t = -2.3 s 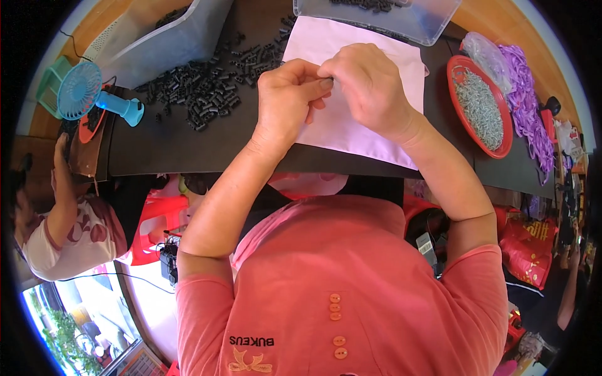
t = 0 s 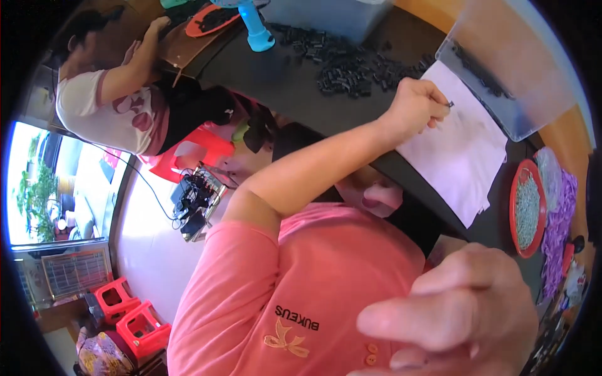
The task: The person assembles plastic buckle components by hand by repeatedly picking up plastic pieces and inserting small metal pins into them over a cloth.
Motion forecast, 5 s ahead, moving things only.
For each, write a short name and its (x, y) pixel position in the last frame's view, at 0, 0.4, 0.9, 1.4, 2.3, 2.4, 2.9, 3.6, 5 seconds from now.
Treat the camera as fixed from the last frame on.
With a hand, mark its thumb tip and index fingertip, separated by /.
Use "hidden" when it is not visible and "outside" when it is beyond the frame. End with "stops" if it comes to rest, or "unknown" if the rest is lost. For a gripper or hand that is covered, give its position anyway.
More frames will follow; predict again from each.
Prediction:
left hand: (441, 110)/(439, 106) (435, 105)/(432, 102) (442, 110)/(440, 104) (441, 99)/(440, 98) (436, 100)/(438, 101) (436, 100)/(438, 102) (439, 99)/(442, 109) (372, 2)/outside (375, 84)/(372, 78)
right hand: (518, 328)/(521, 355) (371, 341)/outside (341, 370)/outside (296, 313)/(269, 317) (439, 108)/(445, 96) (438, 111)/(445, 100) (441, 116)/(450, 111) (469, 104)/(470, 103) (456, 121)/(453, 118)

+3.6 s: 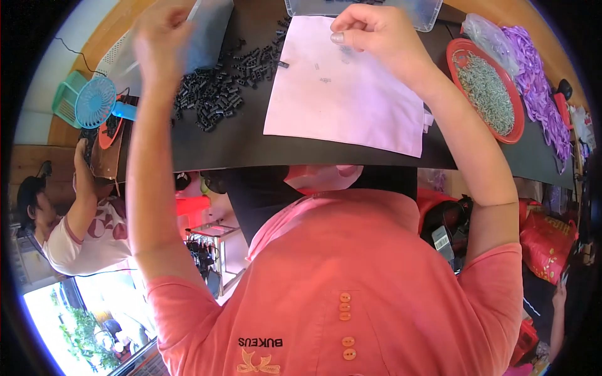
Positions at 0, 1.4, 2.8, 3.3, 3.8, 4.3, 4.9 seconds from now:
black plastic buckle body: hidden hidden (325, 69) (325, 68) (322, 89) (335, 99) (308, 75)
left hand: (192, 21)/(187, 14) (244, 87)/(237, 85) (320, 71)/(324, 69) (318, 68)/(324, 68) (321, 94)/(324, 87) (332, 105)/(336, 98) (307, 80)/(310, 76)
right hand: (338, 37)/(340, 34) (338, 62)/(334, 62) (332, 61)/(328, 62) (341, 63)/(325, 59) (293, 49)/(286, 47) (242, 67)/(242, 62) (312, 38)/(312, 41)

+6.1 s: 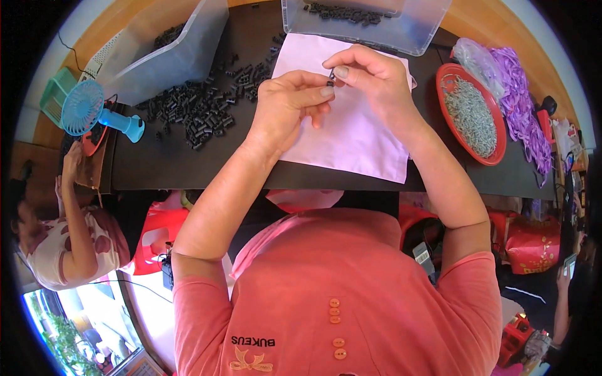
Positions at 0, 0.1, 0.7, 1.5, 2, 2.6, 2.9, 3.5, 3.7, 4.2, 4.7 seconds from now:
black plastic buckle body: (330, 85) (329, 84) (328, 88) (325, 88) (324, 89) (328, 90) (328, 90) (337, 95) (337, 97) hidden hidden
left hand: (328, 90)/(329, 86) (328, 89)/(329, 86) (326, 94)/(325, 90) (325, 94)/(325, 91) (324, 95)/(323, 92) (329, 97)/(325, 93) (327, 99)/(324, 96) (316, 82)/(330, 92) (321, 84)/(333, 96) (169, 15)/(176, 16) (312, 102)/(311, 95)
right hand: (339, 71)/(330, 68) (338, 74)/(329, 71) (347, 85)/(330, 79) (339, 86)/(333, 78) (337, 86)/(334, 79) (340, 89)/(336, 84) (335, 105)/(333, 90) (328, 104)/(342, 91) (330, 105)/(344, 94) (353, 66)/(354, 55) (351, 78)/(346, 76)

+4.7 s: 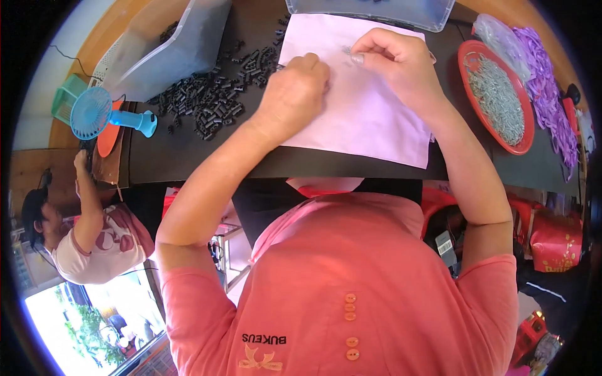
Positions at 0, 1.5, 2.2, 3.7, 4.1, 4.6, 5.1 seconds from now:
black plastic buckle body: (280, 66) (343, 68) (333, 62) (321, 91) (327, 88) (337, 83) (333, 82)
left hand: (324, 84)/(322, 77) (341, 75)/(336, 63) (324, 60)/(328, 59) (320, 82)/(302, 79) (319, 81)/(320, 75) (335, 85)/(331, 59) (327, 82)/(328, 62)
right hand: (363, 57)/(358, 55) (353, 56)/(347, 53) (345, 60)/(339, 57) (350, 62)/(352, 68) (350, 64)/(350, 68) (344, 70)/(341, 72) (346, 75)/(344, 73)

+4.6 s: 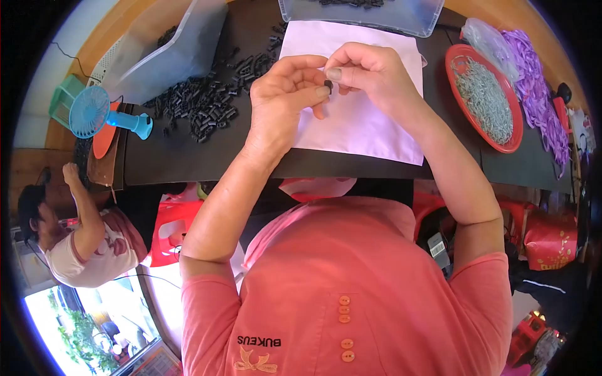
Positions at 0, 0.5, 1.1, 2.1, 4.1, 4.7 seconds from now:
black plastic buckle body: (328, 86) (325, 86) (329, 74) (318, 82) hidden hidden
left hand: (326, 88)/(323, 64) (319, 85)/(320, 66) (317, 72)/(327, 75) (312, 82)/(323, 85) (339, 100)/(340, 98) (320, 88)/(323, 85)
right hand: (335, 73)/(332, 76) (337, 78)/(335, 77) (338, 71)/(338, 71) (325, 85)/(321, 81) (238, 71)/(233, 68) (280, 50)/(275, 43)

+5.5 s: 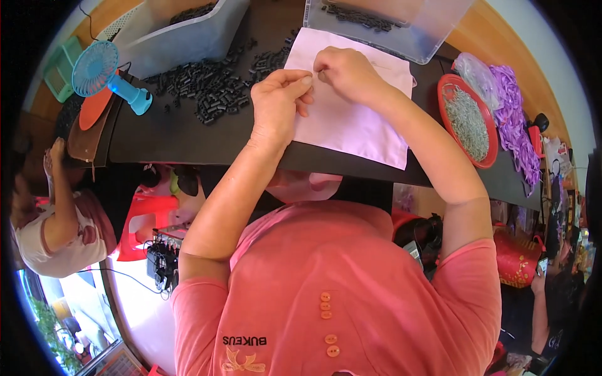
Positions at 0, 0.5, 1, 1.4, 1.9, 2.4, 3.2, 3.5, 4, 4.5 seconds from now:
left hand: (308, 79)/(310, 77) (321, 83)/(320, 82) (319, 84)/(317, 83) (319, 86)/(319, 82) (321, 88)/(321, 83) (324, 91)/(322, 88) (317, 87)/(318, 86) (315, 81)/(322, 84) (330, 88)/(333, 90) outside
right hand: (323, 76)/(318, 69) (328, 73)/(322, 69) (328, 78)/(322, 73) (331, 78)/(326, 73) (339, 79)/(331, 72) (331, 80)/(328, 75) (319, 95)/(324, 83) (321, 94)/(330, 83) (319, 95)/(336, 90) (367, 51)/(368, 47)

